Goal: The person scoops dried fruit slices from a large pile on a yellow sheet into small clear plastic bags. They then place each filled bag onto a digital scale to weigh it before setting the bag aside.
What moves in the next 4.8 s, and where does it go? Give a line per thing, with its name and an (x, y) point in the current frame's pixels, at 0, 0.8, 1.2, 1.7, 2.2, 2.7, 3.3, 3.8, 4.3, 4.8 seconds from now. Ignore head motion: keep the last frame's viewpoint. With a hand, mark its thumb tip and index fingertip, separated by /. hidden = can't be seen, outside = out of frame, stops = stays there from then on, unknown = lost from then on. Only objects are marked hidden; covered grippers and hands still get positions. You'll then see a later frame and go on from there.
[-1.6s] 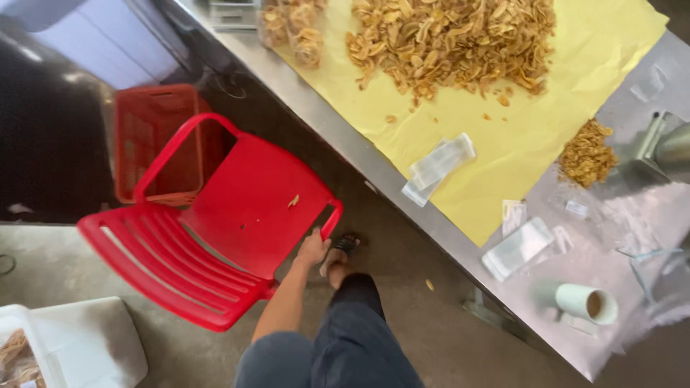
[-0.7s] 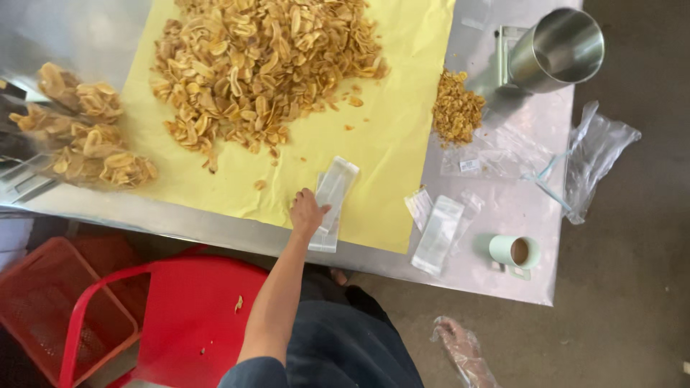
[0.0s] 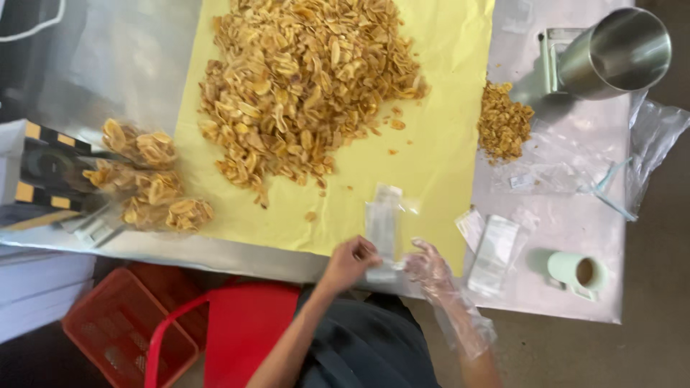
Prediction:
small clear plastic bag: (395, 232) (323, 235) (314, 241) (304, 206) (307, 203) (302, 187) (286, 174) (313, 171) (287, 159) (349, 165)
left hand: (379, 260)/(372, 253) (298, 225)/(308, 232) (301, 213)/(303, 212) (310, 208)/(299, 201) (298, 219)/(302, 205) (291, 196)/(296, 166) (306, 218)/(305, 207) (318, 213)/(312, 205) (321, 217)/(315, 208) (337, 228)/(337, 219)
right hand: (410, 263)/(414, 245) (331, 233)/(334, 236) (318, 231)/(327, 237) (301, 202)/(317, 184) (330, 208)/(330, 201) (317, 198)/(316, 186) (315, 208)/(323, 186) (325, 193)/(326, 179) (320, 206)/(331, 172) (333, 173)/(345, 145)

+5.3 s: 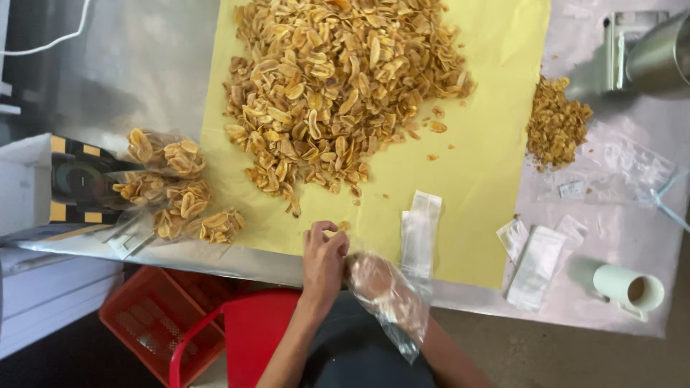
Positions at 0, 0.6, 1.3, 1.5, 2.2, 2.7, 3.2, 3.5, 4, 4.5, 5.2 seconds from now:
small clear plastic bag: (361, 269) (328, 255) (320, 230) (322, 223) (337, 155) (338, 163) (328, 159) (320, 154) (325, 153) (326, 162) (310, 169)
left hand: (334, 249)/(343, 243) (320, 278)/(330, 253) (307, 247)/(313, 221) (309, 245)/(313, 220) (330, 184)/(326, 148) (335, 179)/(318, 140) (316, 179)/(306, 142) (309, 184)/(302, 145) (317, 178)/(309, 139) (323, 182)/(307, 142) (304, 190)/(286, 152)
right hand: (356, 274)/(354, 270) (319, 88)/(331, 66) (410, 146)/(414, 151) (351, 155)/(372, 115) (381, 111)/(401, 99) (333, 149)/(336, 134) (347, 157)/(337, 140) (416, 88)/(431, 95) (364, 125)/(371, 121) (340, 121)/(354, 101) (361, 187)/(381, 162)

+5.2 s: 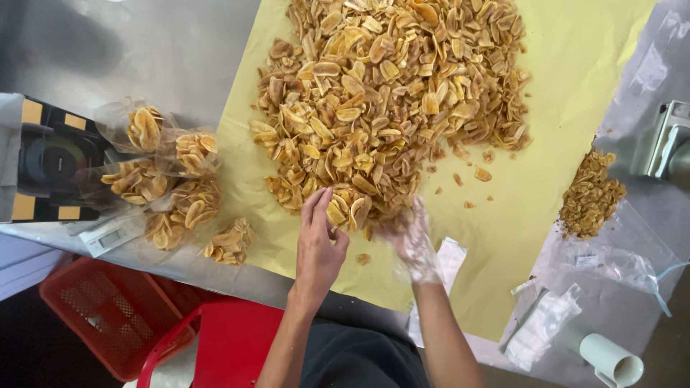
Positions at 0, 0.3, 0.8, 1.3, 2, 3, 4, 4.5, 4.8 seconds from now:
small clear plastic bag: (349, 209) (346, 206) (351, 213) (352, 213) (346, 221) (329, 319) (320, 269) (230, 207) (231, 204)
left hand: (337, 230)/(327, 185) (337, 230)/(327, 186) (343, 231)/(334, 186) (343, 229)/(331, 186) (335, 251)/(335, 212) (312, 334)/(325, 307) (309, 272)/(309, 244) (241, 220)/(205, 207) (252, 232)/(239, 205)
right hand: (383, 220)/(404, 194) (375, 183)/(373, 153) (398, 199)/(429, 175) (372, 212)/(382, 205) (370, 227)/(368, 217) (361, 318)/(362, 311) (392, 281)/(394, 277) (401, 289)/(407, 286) (409, 293)/(416, 291)

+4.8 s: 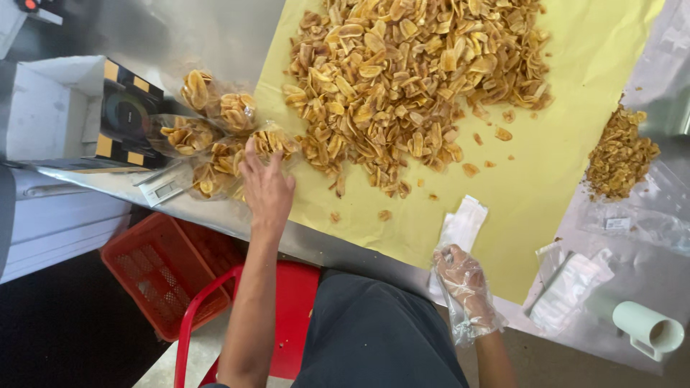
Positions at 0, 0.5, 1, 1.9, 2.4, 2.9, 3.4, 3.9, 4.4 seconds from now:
small clear plastic bag: (273, 144) (284, 134) stops
small clear plastic bag: hidden hidden (487, 233) (443, 223) (506, 266) (512, 277) (517, 266) (518, 273) (522, 283)
left hand: (289, 179)/(279, 152) (353, 218)/(353, 195) (428, 251)/(427, 227) (456, 234)/(445, 225) (498, 253)/(497, 250) (497, 263)/(491, 254) (502, 260)/(490, 257) (510, 257)/(501, 249) (514, 265)/(509, 270)
right hand: (438, 253)/(445, 254) (423, 244)/(465, 245) (471, 244)/(486, 232) (467, 243)/(478, 240) (503, 254)/(497, 256) (521, 270)/(521, 266) (523, 269)/(549, 246) (526, 260)/(520, 251) (519, 263)/(515, 255)

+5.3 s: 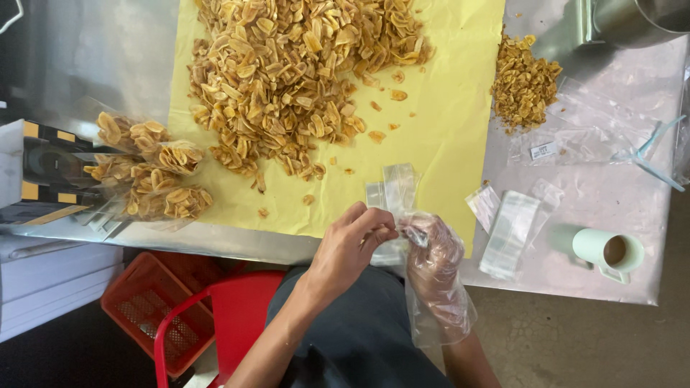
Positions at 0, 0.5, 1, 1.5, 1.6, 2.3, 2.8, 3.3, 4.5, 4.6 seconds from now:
small clear plastic bag: (397, 226) (368, 198) (388, 167) (415, 173) (427, 166) (311, 206) (262, 209) (267, 184) (293, 140) (295, 140)
left hand: (392, 232)/(386, 223) (357, 214)/(368, 178) (394, 242)/(416, 209) (410, 240)/(426, 217) (416, 248)/(434, 224) (295, 235)/(296, 201) (259, 242)/(257, 207) (262, 216)/(265, 181) (286, 161)/(281, 117) (291, 158)/(282, 116)
right hand: (411, 230)/(407, 223) (402, 222)/(401, 212) (400, 220)/(405, 200) (436, 197)/(439, 160) (427, 204)/(447, 168) (317, 210)/(307, 191) (294, 140)/(288, 110) (373, 182)/(379, 189) (280, 120)/(291, 90) (279, 130)/(276, 101)

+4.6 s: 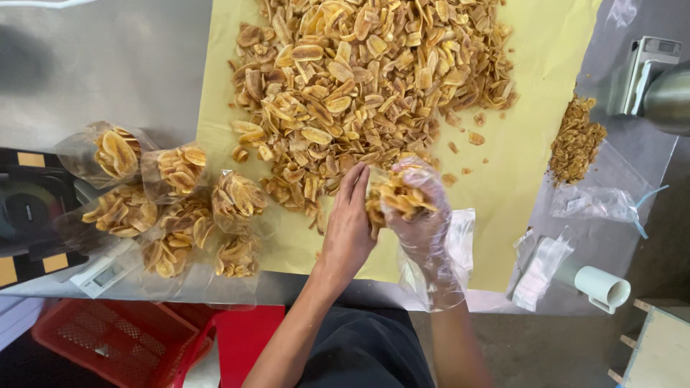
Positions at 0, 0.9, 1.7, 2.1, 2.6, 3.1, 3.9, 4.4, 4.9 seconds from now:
small clear plastic bag: (379, 199) (362, 187) (375, 180) (374, 193) (375, 195) (373, 228) (378, 254) (188, 293) outside
left hand: (370, 216)/(364, 168) (349, 219)/(343, 176) (373, 205)/(368, 162) (371, 212)/(365, 166) (367, 224)/(367, 177) (362, 267)/(371, 222) (372, 282)/(381, 260) (154, 363)/(125, 315) outside
right hand: (384, 198)/(406, 176) (387, 180)/(433, 146) (457, 162)/(457, 141) (394, 204)/(397, 193) (405, 205)/(413, 200) (414, 254)/(423, 258) (402, 281)/(407, 276) (393, 253)/(390, 249) outside

